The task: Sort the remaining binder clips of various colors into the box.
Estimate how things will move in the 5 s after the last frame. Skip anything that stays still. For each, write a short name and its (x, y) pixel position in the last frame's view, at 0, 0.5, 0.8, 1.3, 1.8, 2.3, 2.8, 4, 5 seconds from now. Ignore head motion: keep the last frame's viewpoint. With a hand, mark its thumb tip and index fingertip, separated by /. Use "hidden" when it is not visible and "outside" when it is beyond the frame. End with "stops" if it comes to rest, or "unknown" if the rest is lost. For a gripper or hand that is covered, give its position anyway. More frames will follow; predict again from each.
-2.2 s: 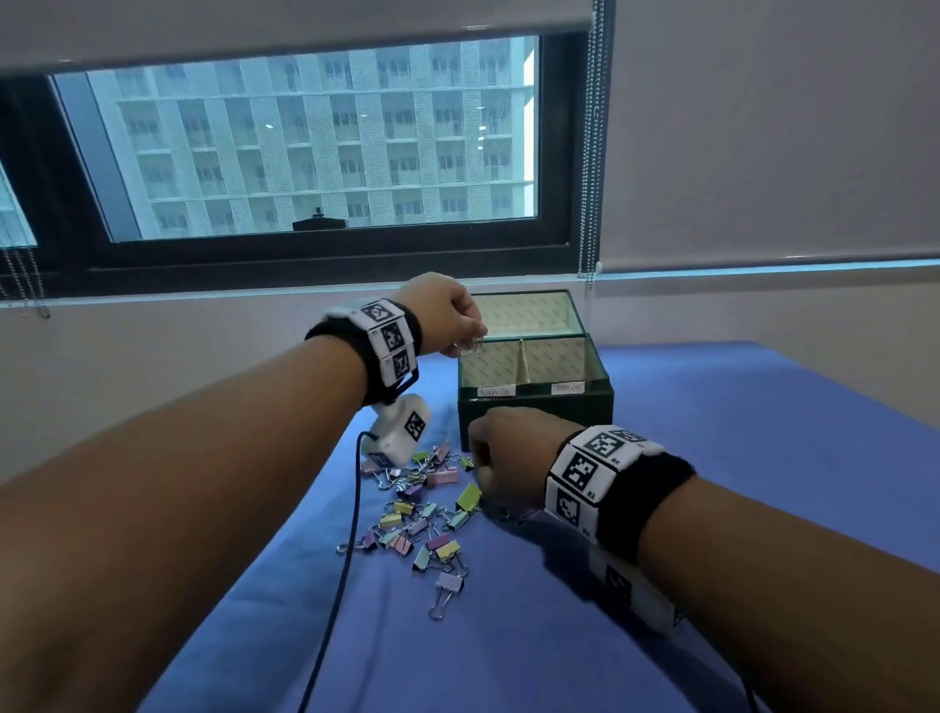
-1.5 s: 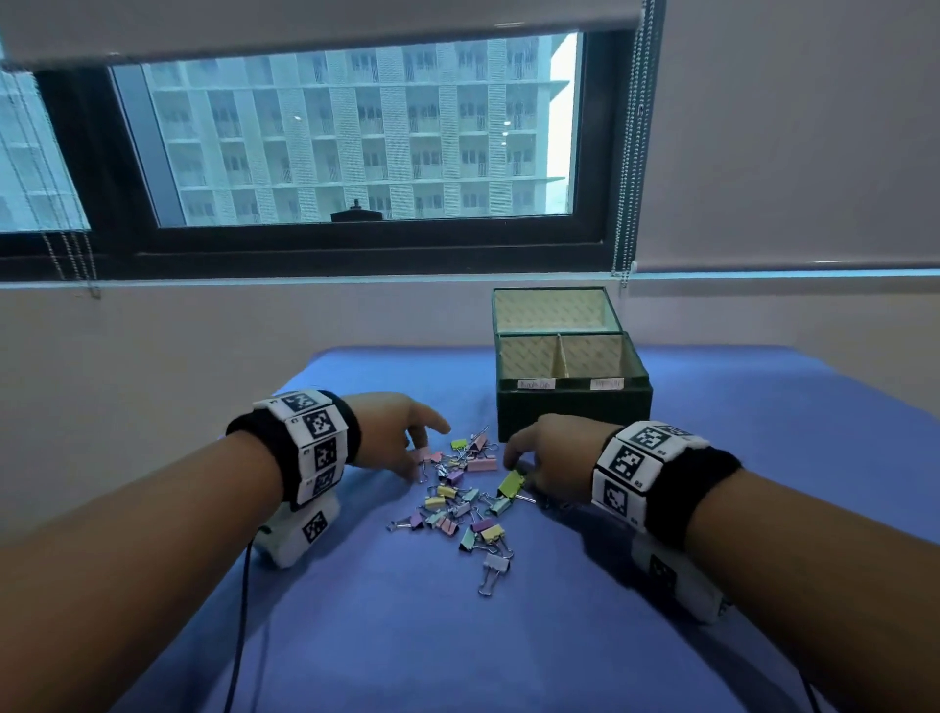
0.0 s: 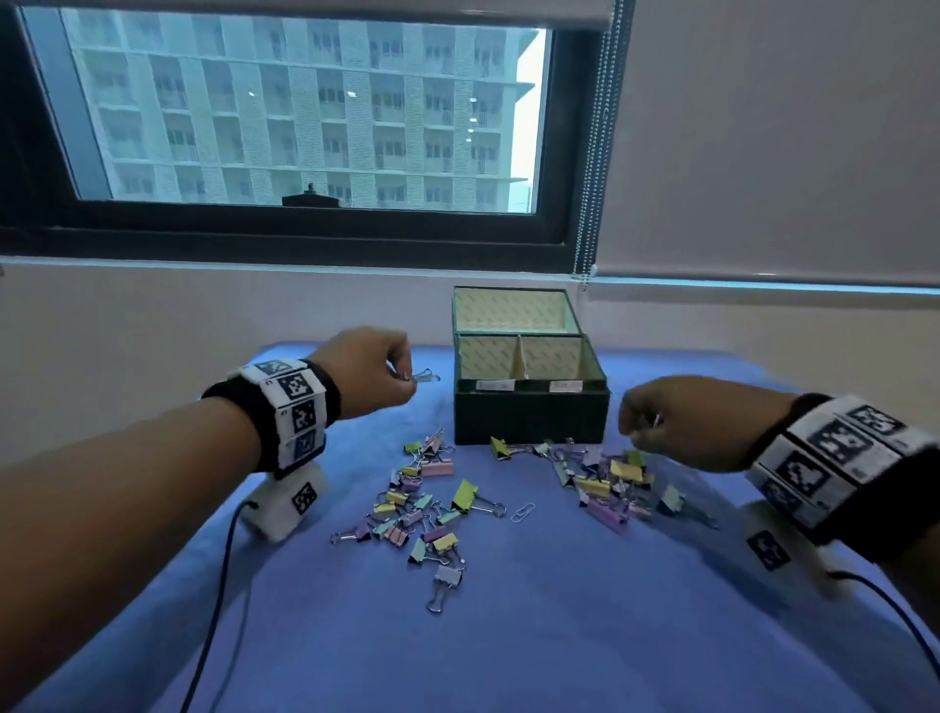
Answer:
left hand: (410, 385)/(402, 379) (493, 370)/(479, 348) (396, 528)/(380, 485) (364, 469)/(386, 482) (413, 506)/(385, 496) (400, 441)/(389, 461) (425, 388)/(425, 411) (415, 465)/(394, 466) (417, 466)/(426, 467)
right hand: (633, 432)/(625, 434) (639, 511)/(638, 491) (638, 483)/(633, 482) (638, 480)/(607, 486) (620, 498)/(633, 488) (658, 468)/(639, 477) (621, 435)/(638, 445) (458, 488)/(441, 487) (450, 474)/(440, 469)

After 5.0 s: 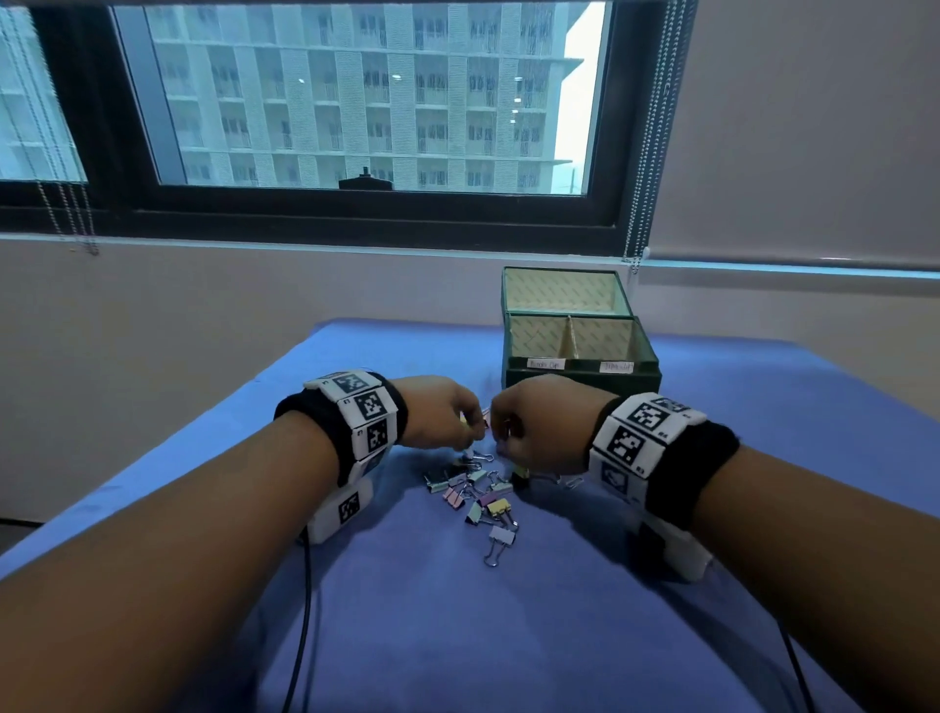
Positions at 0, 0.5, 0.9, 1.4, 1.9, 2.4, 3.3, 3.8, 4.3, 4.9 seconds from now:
left hand: (471, 435)/(479, 436) (461, 425)/(459, 429) (461, 423)/(462, 422) (453, 438)/(423, 432) (529, 331)/(513, 335) (477, 417)/(496, 401) (423, 414)/(433, 429) (462, 471)/(445, 457) (433, 389)/(421, 378) (419, 393)/(400, 381)
right hand: (503, 443)/(493, 438) (505, 485)/(487, 460) (515, 356)/(518, 355) (540, 417)/(536, 419) (560, 470)/(552, 463) (545, 442)/(540, 439) (533, 475)/(527, 479) (605, 325)/(599, 329) (479, 392)/(453, 386) (484, 352)/(480, 355)

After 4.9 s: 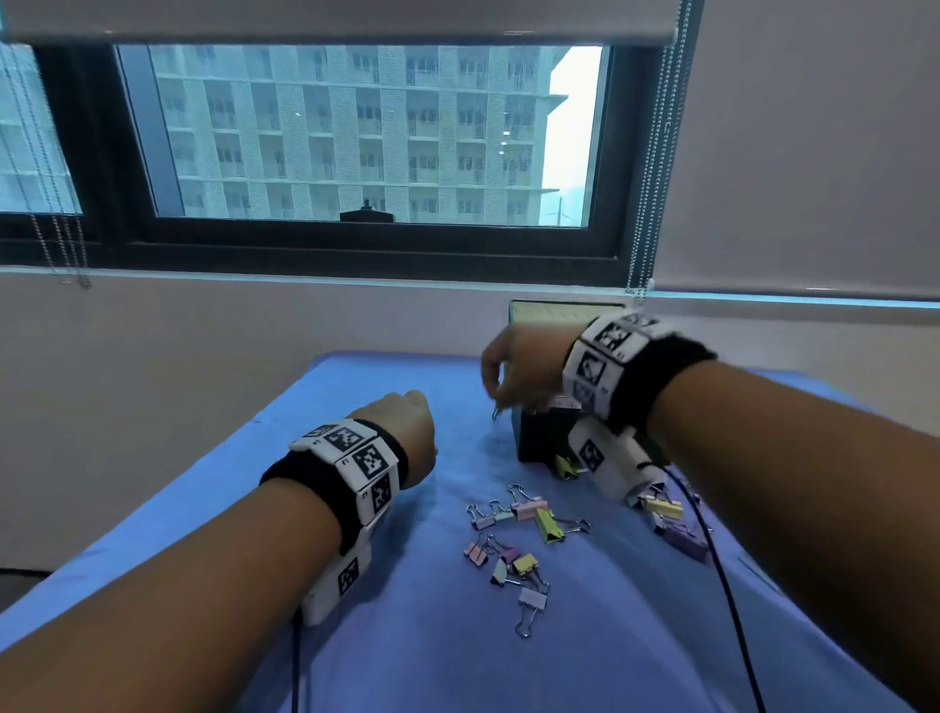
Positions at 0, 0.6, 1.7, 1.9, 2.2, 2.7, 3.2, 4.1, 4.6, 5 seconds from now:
large pink binder clip: (529, 509) (529, 509) (529, 509) (522, 504) (520, 508) (515, 503) (523, 454) hidden hidden hidden
left hand: (430, 436)/(409, 422) (516, 384)/(506, 370) (495, 529)/(541, 500) (510, 515)/(508, 509) (489, 472)/(504, 485) (504, 513)/(481, 501) (501, 444)/(496, 458) (519, 574)/(499, 518) (487, 478)/(496, 482) (510, 544)/(493, 520)
right hand: (501, 394)/(497, 397) (761, 471)/(724, 459) (755, 473)/(743, 476) (724, 512)/(704, 508) (731, 490)/(741, 493) (611, 356)/(616, 360) (710, 444)/(696, 446) (765, 590)/(744, 550) (595, 571)/(563, 562) (559, 544)/(526, 534)

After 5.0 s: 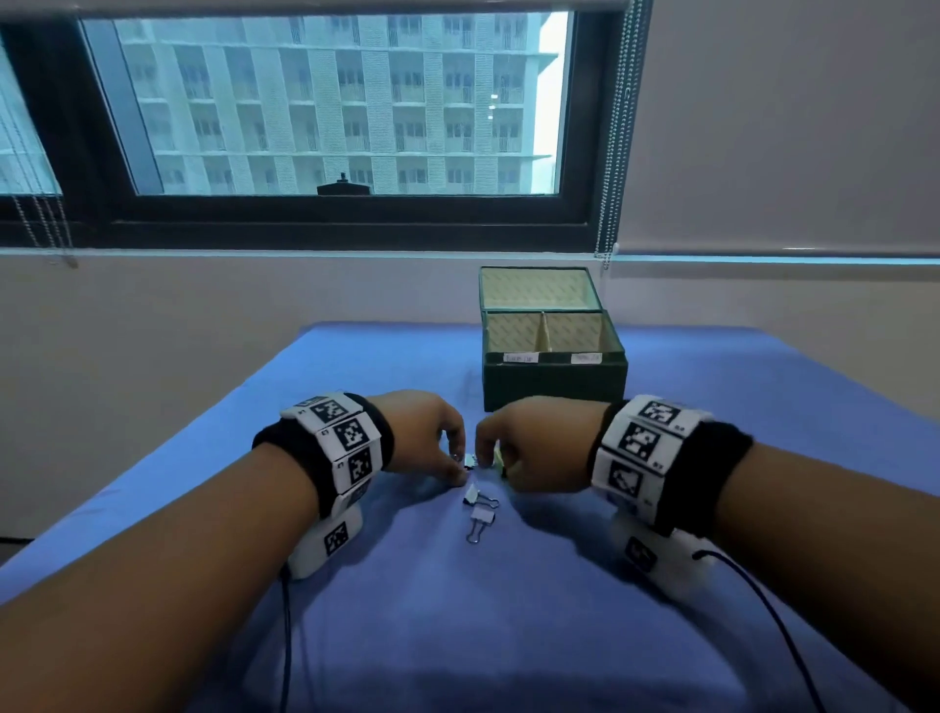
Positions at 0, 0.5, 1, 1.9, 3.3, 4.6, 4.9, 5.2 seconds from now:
left hand: (468, 476)/(455, 458) (432, 420)/(422, 417) (467, 385)/(454, 383) (501, 490)/(499, 470) (485, 458)/(501, 438) (531, 474)/(509, 443) (528, 465)/(512, 450) (515, 455)/(514, 444)
right hand: (506, 471)/(480, 465) (460, 437)/(460, 433) (541, 337)/(539, 291) (652, 438)/(641, 434) (589, 441)/(567, 439) (584, 457)/(604, 452) (597, 452)/(620, 449) (591, 451)/(619, 438)

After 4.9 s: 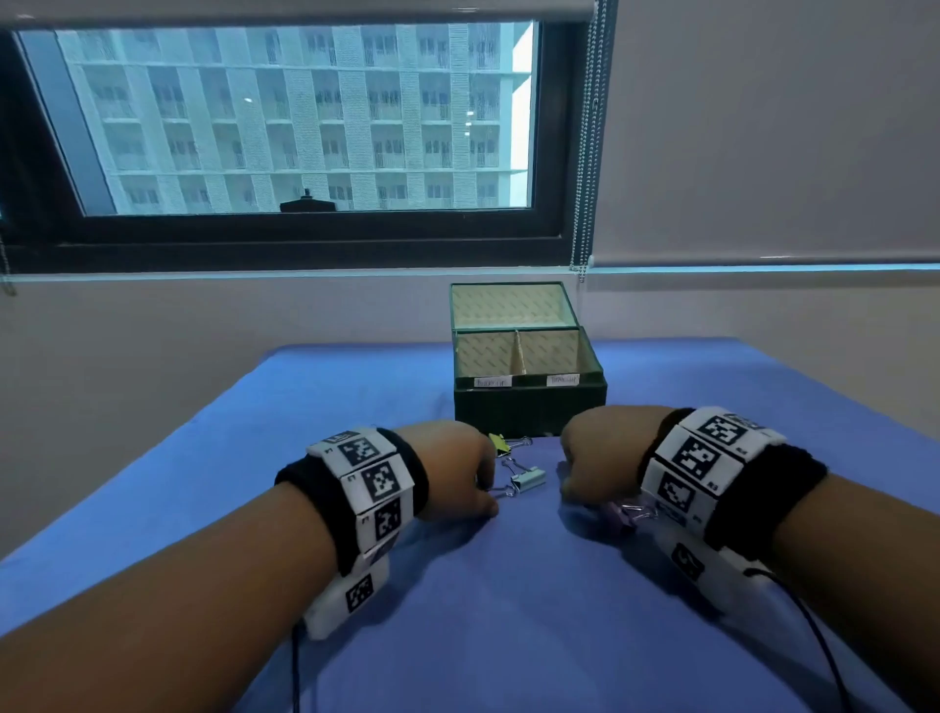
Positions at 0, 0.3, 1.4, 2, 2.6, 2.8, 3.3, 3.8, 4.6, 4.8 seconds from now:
large yellow binder clip: (616, 494) (616, 494) (616, 494) (616, 494) (616, 494) (616, 494) (616, 494) (616, 494) (633, 503) (637, 450)
pale blue binder clip: (529, 479) (529, 479) (509, 487) (506, 464) (496, 334) (491, 333) hidden hidden hidden hidden
left hand: (502, 504)/(485, 486) (487, 493)/(487, 479) (516, 501)/(519, 468) (521, 488)/(501, 449) (506, 350)/(490, 317) (502, 349)/(492, 317) (506, 382)/(511, 364) (517, 478)/(522, 472) (613, 503)/(622, 487) (610, 451)/(606, 451)
right hand: (577, 485)/(601, 481) (571, 484)/(600, 471) (659, 444)/(640, 429) (647, 427)/(634, 428) (528, 334)/(542, 331) (504, 319)/(515, 314) (548, 378)/(534, 358) (685, 500)/(672, 473) (655, 452)/(659, 447) (661, 425)/(655, 434)

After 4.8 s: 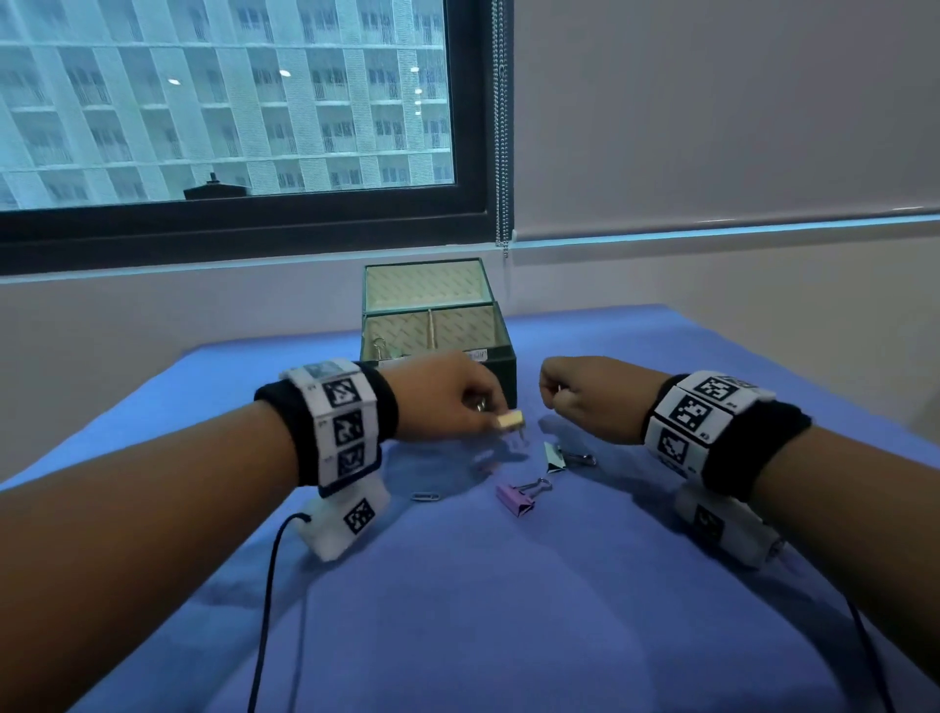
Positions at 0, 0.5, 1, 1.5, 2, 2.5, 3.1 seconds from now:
large purple binder clip: (514, 498) (514, 498) (514, 498) (514, 498) (514, 498) (514, 498) (411, 330)
large mint binder clip: (554, 457) (548, 437) (541, 426) (469, 343) hidden hidden hidden
large yellow binder clip: (510, 420) (399, 307) hidden hidden hidden hidden hidden
left hand: (504, 424)/(503, 424) (393, 312)/(393, 311) (453, 479)/(480, 448) (459, 483)/(453, 480) (467, 491)/(467, 490) (437, 313)/(441, 310) (366, 359)/(374, 359)
right hand: (559, 394)/(554, 403) (542, 453)/(547, 431) (545, 436)/(550, 417) (480, 354)/(487, 335) (416, 320)/(393, 268) (542, 463)/(523, 459) (403, 349)/(409, 333)

